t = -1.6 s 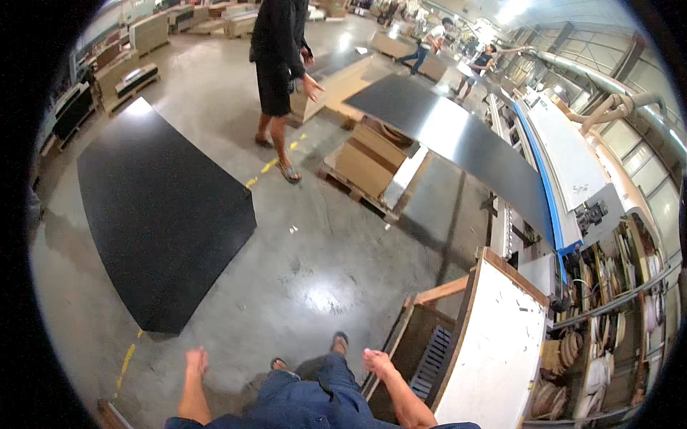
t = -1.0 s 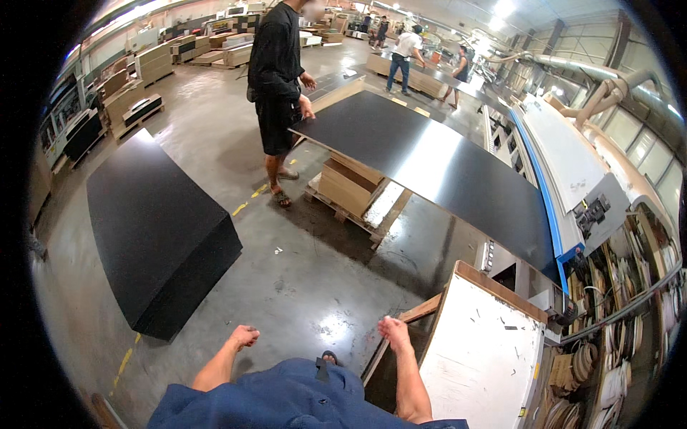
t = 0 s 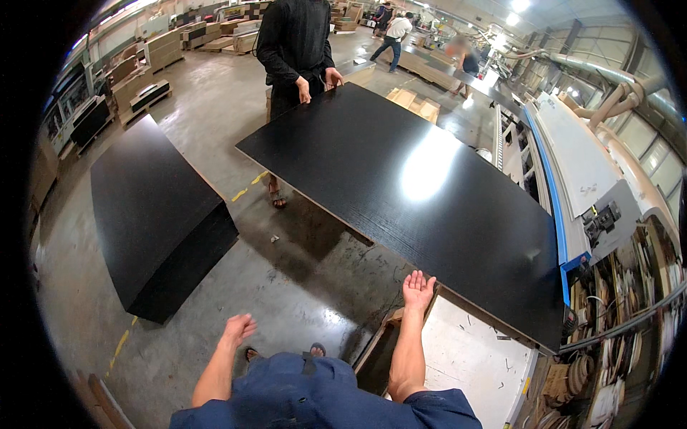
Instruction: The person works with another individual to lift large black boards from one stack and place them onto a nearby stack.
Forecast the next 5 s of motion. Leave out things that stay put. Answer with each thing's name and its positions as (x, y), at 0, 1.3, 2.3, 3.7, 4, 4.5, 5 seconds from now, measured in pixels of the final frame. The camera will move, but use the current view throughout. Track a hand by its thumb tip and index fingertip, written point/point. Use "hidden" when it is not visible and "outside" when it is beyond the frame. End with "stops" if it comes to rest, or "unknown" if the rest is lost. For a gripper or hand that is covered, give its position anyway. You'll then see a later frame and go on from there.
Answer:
large black board: (413, 193) (325, 261) (222, 306) (151, 251) (139, 254) (130, 259) (143, 246)
left hand: (248, 317)/(250, 318) (304, 338)/(314, 340) (229, 380)/(246, 380) (169, 323)/(172, 323) (173, 339)/(160, 339) (180, 371)/(159, 352) (145, 343)/(132, 323)
right hand: (436, 278)/(424, 275) (451, 405)/(447, 399) outside (306, 368)/(317, 377) (252, 358)/(256, 365) (231, 320)/(237, 325) (221, 259)/(225, 261)

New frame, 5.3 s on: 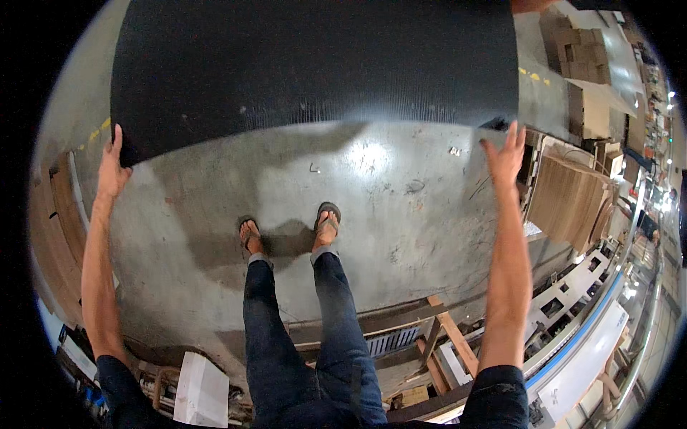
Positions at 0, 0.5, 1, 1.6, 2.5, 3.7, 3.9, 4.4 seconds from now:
large black board: (317, 27) (344, 35) (344, 40) outside stops
large black board: hidden hidden hidden (620, 277) (620, 277) (557, 345) (550, 353) (542, 369)
left hand: (123, 169)/(118, 124) (123, 156)/(122, 114) (120, 165)/(116, 119) (226, 252)/(195, 234) (270, 247)/(268, 236) (474, 350)/(470, 338) (489, 361)/(482, 342) (450, 382)/(450, 377)
right hand: (488, 140)/(515, 124) (495, 121)/(516, 103) (493, 121)/(512, 104) (337, 327)/(339, 318) (404, 347)/(397, 347) (491, 370)/(492, 361) (476, 376)/(477, 369) (437, 396)/(438, 389)

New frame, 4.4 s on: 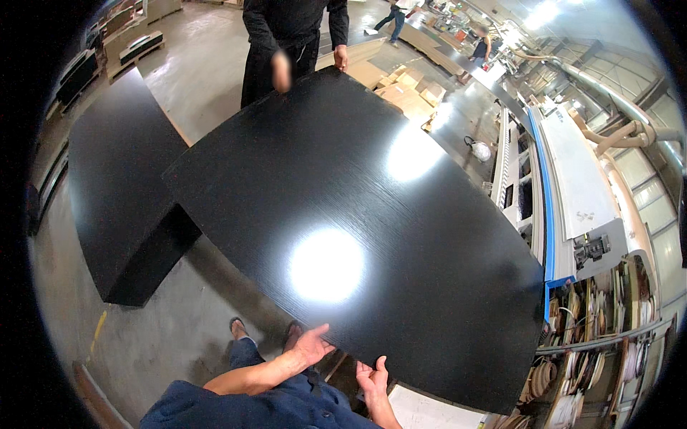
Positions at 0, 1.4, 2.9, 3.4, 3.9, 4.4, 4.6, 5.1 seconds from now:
large black board: (365, 225) (254, 333) (93, 250) (105, 238) (127, 214) (132, 214) (134, 212) (138, 217)
left hand: (327, 326)/(333, 325) (237, 375)/(252, 374) (158, 352)/(136, 335) (138, 343)/(118, 321) (113, 321)/(99, 299) (109, 314)/(98, 295) stops
right hand: (386, 357)/(376, 351) (453, 409)/(461, 413) (183, 327)/(183, 338) (209, 259)/(214, 265) (183, 236)/(187, 236) (220, 183)/(223, 170) (223, 178)/(227, 165) (222, 176)/(225, 165)

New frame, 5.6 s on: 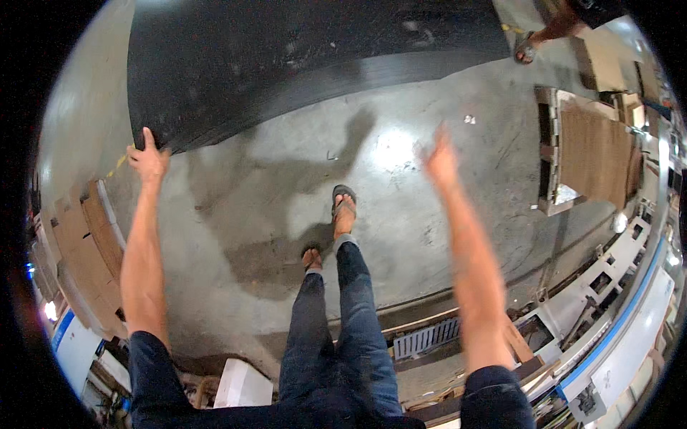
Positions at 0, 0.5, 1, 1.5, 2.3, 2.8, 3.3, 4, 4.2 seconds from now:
large black board: hidden (639, 252) (639, 252) (639, 252) (639, 252) (639, 252) (572, 317) (526, 326) (523, 329)
left hand: (176, 144)/(158, 119) (301, 303)/(295, 287) (240, 227)/(238, 233) (313, 278)/(310, 281) (316, 327)/(314, 332) (398, 315)/(393, 308) (487, 368)/(482, 351) (349, 363)/(355, 353) (326, 348)/(338, 338)
right hand: (432, 151)/(458, 132) (391, 352)/(374, 351) (405, 353)/(398, 347) (481, 363)/(475, 359) (555, 359)/(552, 346) (537, 372)/(537, 358) (487, 383)/(486, 376) (398, 418)/(397, 414) (399, 418)/(402, 417)

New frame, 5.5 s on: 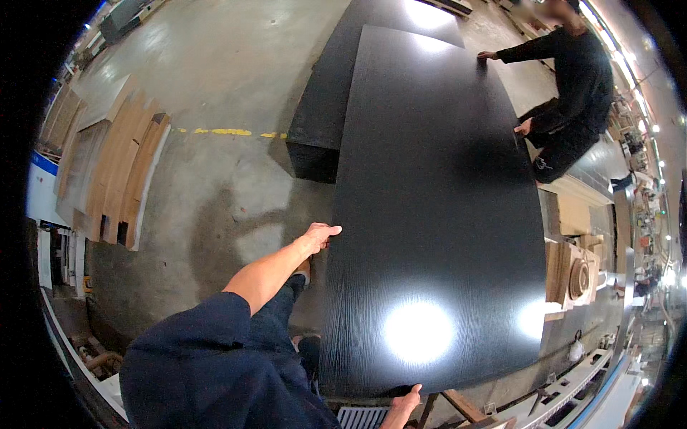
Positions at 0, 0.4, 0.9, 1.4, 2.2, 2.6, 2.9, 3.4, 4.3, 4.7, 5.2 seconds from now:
large black board: (435, 188) (364, 94) (353, 79) (414, 69) (452, 104) (444, 108) (444, 119) (436, 123) (495, 142) stops
left hand: (341, 228)/(340, 230) (307, 193)/(305, 195) (275, 221)/(279, 189) (279, 179)/(287, 153) (278, 151)/(289, 130) (278, 149)/(289, 128) (274, 149)/(285, 129) (279, 145)/(290, 127) (310, 285)/(309, 278) (310, 221)/(308, 222) (344, 275)/(341, 275)
right hand: (420, 384)/(411, 389) (376, 307)/(365, 303) (429, 260)/(423, 263) (443, 204)/(444, 207) (476, 201)/(487, 185) (479, 201)/(489, 184) (481, 200)/(488, 185) (477, 201)/(488, 185) (381, 363)/(374, 368) (410, 382)/(403, 381) (449, 392)/(443, 389)

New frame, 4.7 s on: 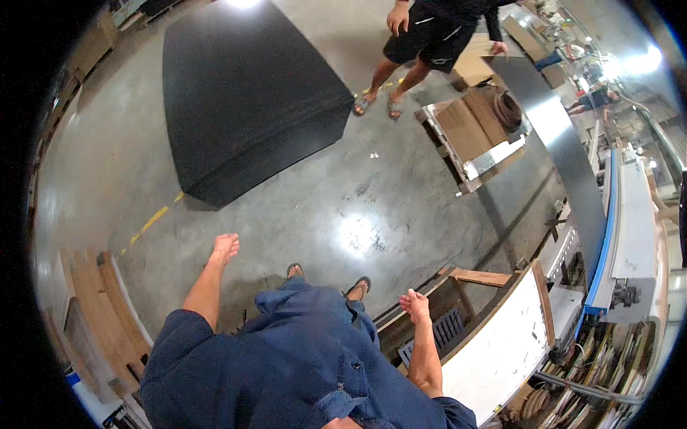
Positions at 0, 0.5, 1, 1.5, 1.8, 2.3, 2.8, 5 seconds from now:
large black board: (560, 139) (560, 139) (560, 139) (560, 139) (560, 139) (560, 139) (507, 212) (316, 138)
left hand: (235, 236)/(235, 237) (289, 251)/(289, 253) (279, 253)/(280, 257) (267, 261)/(267, 266) (278, 249)/(278, 254) (369, 233)/(367, 231) (420, 242)/(416, 244) (262, 224)/(267, 224)
right hand: (409, 289)/(406, 293) (450, 273)/(444, 274) (471, 257)/(464, 256) (487, 250)/(478, 247) (495, 257)/(484, 255) (500, 278)/(485, 267) (479, 297)/(472, 293) (446, 290)/(446, 302)

